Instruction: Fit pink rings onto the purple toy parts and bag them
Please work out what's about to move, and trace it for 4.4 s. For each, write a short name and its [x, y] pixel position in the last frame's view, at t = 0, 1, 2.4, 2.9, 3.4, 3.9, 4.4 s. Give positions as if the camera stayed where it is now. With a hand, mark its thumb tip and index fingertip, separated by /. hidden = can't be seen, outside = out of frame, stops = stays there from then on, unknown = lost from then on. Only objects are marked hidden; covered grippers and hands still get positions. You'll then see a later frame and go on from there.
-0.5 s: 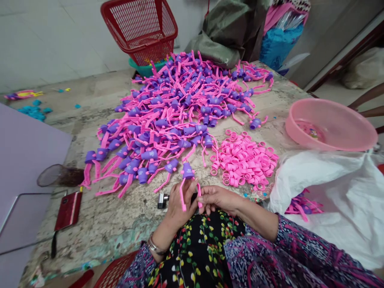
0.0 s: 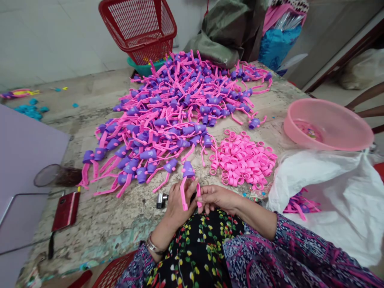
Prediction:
purple toy part with pink arms: [188, 171] [198, 160] [189, 186] [189, 189] [195, 194] [199, 195] [197, 197]
small pink ring: hidden hidden hidden hidden [207, 177] [210, 184] [211, 185]
left hand: [197, 196]/[197, 179] [193, 194]/[195, 182] [178, 170]/[209, 170] [182, 177]/[197, 183] [190, 182]/[205, 196] [194, 187]/[204, 204] [194, 190]/[200, 204]
right hand: [195, 200]/[199, 203] [203, 191]/[205, 193] [198, 205]/[198, 204] [214, 177]/[212, 177] [209, 181]/[207, 180] [214, 185]/[208, 179] [217, 186]/[209, 180]

